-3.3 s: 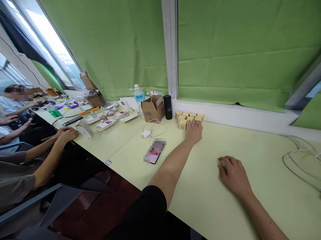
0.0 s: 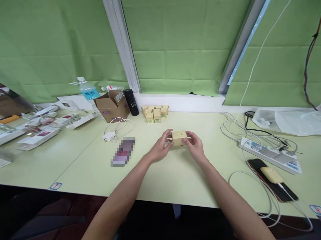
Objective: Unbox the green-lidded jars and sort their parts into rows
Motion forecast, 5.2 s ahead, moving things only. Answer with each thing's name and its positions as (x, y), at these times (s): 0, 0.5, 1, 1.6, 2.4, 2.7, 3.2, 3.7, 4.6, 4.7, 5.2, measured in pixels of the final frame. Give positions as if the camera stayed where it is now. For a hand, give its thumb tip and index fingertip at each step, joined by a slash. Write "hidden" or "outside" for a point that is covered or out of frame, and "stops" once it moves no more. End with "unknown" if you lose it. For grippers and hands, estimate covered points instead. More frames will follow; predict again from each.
left hand: (172, 143)/(173, 130) (173, 146)/(171, 131) (168, 141)/(173, 132) (178, 146)/(172, 135) (172, 145)/(170, 137) (176, 149)/(178, 134) (175, 144)/(175, 132) (174, 143)/(175, 134) (164, 141)/(175, 140) (166, 142)/(175, 141) (174, 143)/(171, 141)
right hand: (183, 138)/(184, 133) (179, 146)/(184, 131) (186, 147)/(182, 145) (183, 142)/(189, 132) (179, 146)/(184, 133) (174, 151)/(178, 141) (182, 141)/(176, 140) (178, 147)/(179, 137) (178, 145)/(181, 138) stops

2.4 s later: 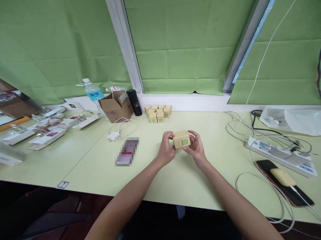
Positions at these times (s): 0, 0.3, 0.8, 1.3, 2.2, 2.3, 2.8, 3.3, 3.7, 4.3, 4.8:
green jar lid: hidden hidden hidden hidden hidden hidden (180, 140) (178, 140) (177, 140) (175, 138) (191, 126)
clear plastic jar: hidden hidden hidden hidden hidden hidden hidden hidden hidden (176, 134) (191, 128)
left hand: (175, 145)/(174, 137) (180, 149)/(182, 133) (179, 144)/(179, 132) (178, 143)/(179, 134) (168, 141)/(179, 140) (169, 142)/(179, 141) (178, 143)/(175, 140) (178, 145)/(176, 143) (176, 146)/(175, 141) (177, 146)/(176, 138) (174, 144)/(172, 134)
right hand: (184, 146)/(188, 132) (178, 151)/(182, 141) (187, 140)/(180, 139) (182, 146)/(182, 137) (182, 145)/(185, 138) (182, 145)/(185, 139) (180, 146)/(185, 139) (181, 150)/(178, 140) (184, 138)/(180, 139) (180, 136)/(178, 138) (195, 122)/(197, 125)

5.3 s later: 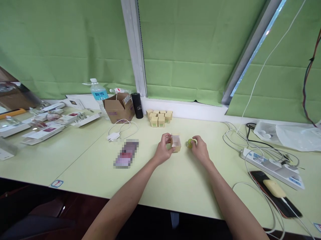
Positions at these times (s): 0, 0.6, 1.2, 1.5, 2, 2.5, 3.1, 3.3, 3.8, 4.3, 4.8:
small yellow carton: (176, 143) (178, 139) (183, 138) (182, 141) (184, 140) (182, 140) (184, 139) (185, 138) (181, 140) (180, 140) (185, 141)
left hand: (175, 148)/(171, 137) (177, 144)/(172, 131) (176, 151)/(182, 138) (179, 148)/(179, 137) (180, 148)/(180, 138) (181, 148)/(180, 138) (181, 149)/(179, 138) (183, 149)/(179, 137) (179, 155)/(177, 139) (179, 157)/(177, 140) (184, 148)/(179, 140)
right hand: (193, 141)/(192, 140) (185, 139)/(179, 138) (183, 141)/(178, 139) (187, 141)/(181, 138) (186, 143)/(182, 139) (184, 144)/(181, 139) (182, 146)/(183, 139) (179, 146)/(183, 140) (177, 148)/(184, 135) (178, 146)/(186, 136) (187, 139)/(186, 137)

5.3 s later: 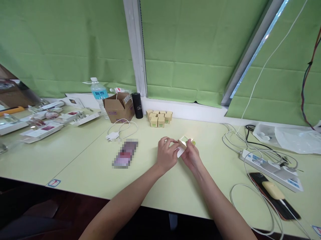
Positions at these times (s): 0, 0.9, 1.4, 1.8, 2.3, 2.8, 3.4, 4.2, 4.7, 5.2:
small yellow carton: (185, 141) (185, 140) (179, 142) (154, 138) (155, 134) (153, 136) stops
green jar lid: (194, 143) (194, 143) (194, 143) (192, 143) (191, 144) (183, 148) (186, 141) (190, 144) (184, 149) (178, 141)
clear plastic jar: hidden hidden hidden hidden (190, 147) (181, 150) (177, 149) (173, 147) stops
pale pink round insert: hidden hidden hidden hidden hidden hidden hidden (187, 148) (187, 152) (181, 143)
left hand: (177, 148)/(180, 148) (181, 151)/(180, 151) (174, 142)/(170, 145) (150, 140)/(148, 134) (158, 137)/(161, 134) (182, 156)/(181, 142) (179, 155)/(177, 145) (177, 152)/(180, 137) (183, 154)/(187, 146) (179, 144)/(180, 140)
right hand: (189, 138)/(183, 140) (186, 140)/(185, 139) (178, 144)/(179, 143) (188, 142)/(190, 138) (193, 145)/(196, 138) (184, 145)/(183, 146) (188, 138)/(189, 141) (189, 142)/(190, 143) (184, 141)/(182, 146) (180, 146)/(178, 141)

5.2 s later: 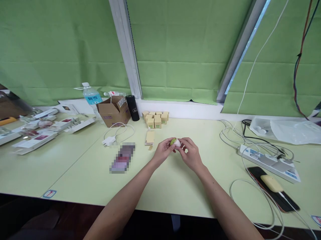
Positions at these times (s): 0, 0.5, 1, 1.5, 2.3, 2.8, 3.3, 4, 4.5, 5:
green jar lid: (174, 142) (173, 143) (172, 142) (171, 141) (167, 138) (172, 144) (172, 144) (173, 144) (163, 135) (163, 137)
pale pink round insert: (178, 143) (178, 145) (175, 145) (185, 137) (179, 141) hidden hidden hidden hidden hidden
left hand: (176, 144)/(177, 140) (176, 144)/(177, 141) (173, 144)/(176, 145) (173, 143)/(172, 137) (170, 141)/(167, 133) (177, 149)/(177, 139) (175, 150)/(178, 141) (176, 150)/(179, 140) (165, 139)/(164, 131) (165, 141)/(163, 133)
right hand: (177, 146)/(175, 141) (177, 148)/(174, 141) (176, 148)/(172, 142) (183, 139)/(183, 134) (180, 145)/(179, 137) (178, 143)/(173, 145) (178, 143)/(175, 145) (179, 143)/(175, 145) (179, 138)/(177, 140) (176, 137)/(173, 139)

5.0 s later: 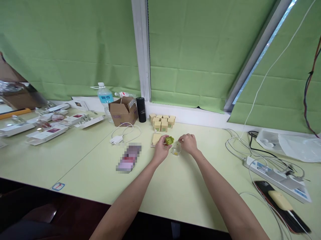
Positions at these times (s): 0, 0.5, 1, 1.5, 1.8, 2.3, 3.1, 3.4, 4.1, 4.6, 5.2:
clear plastic jar: (176, 151) (193, 141) (199, 146) stops
small yellow carton: (157, 126) (157, 126) (157, 126) (157, 126) (157, 126) (157, 126) (156, 125) (156, 125) (182, 154) (182, 154) (183, 150)
left hand: (171, 145)/(169, 137) (170, 146)/(170, 139) (169, 146)/(169, 140) (164, 143)/(167, 136) (158, 140)/(157, 131) (154, 143)/(153, 133) (157, 130)/(158, 122) (158, 127)/(158, 120) (181, 146)/(179, 144) (174, 144)/(178, 145) (186, 158)/(180, 144)
right hand: (181, 142)/(179, 144) (193, 144)/(191, 135) (203, 149)/(199, 140) (182, 164)/(179, 163) (179, 165)/(178, 165) (179, 165)/(176, 162) (178, 166)/(175, 161) (178, 165)/(175, 160) (184, 162)/(186, 144) (186, 159)/(185, 146) (184, 157)/(187, 146)

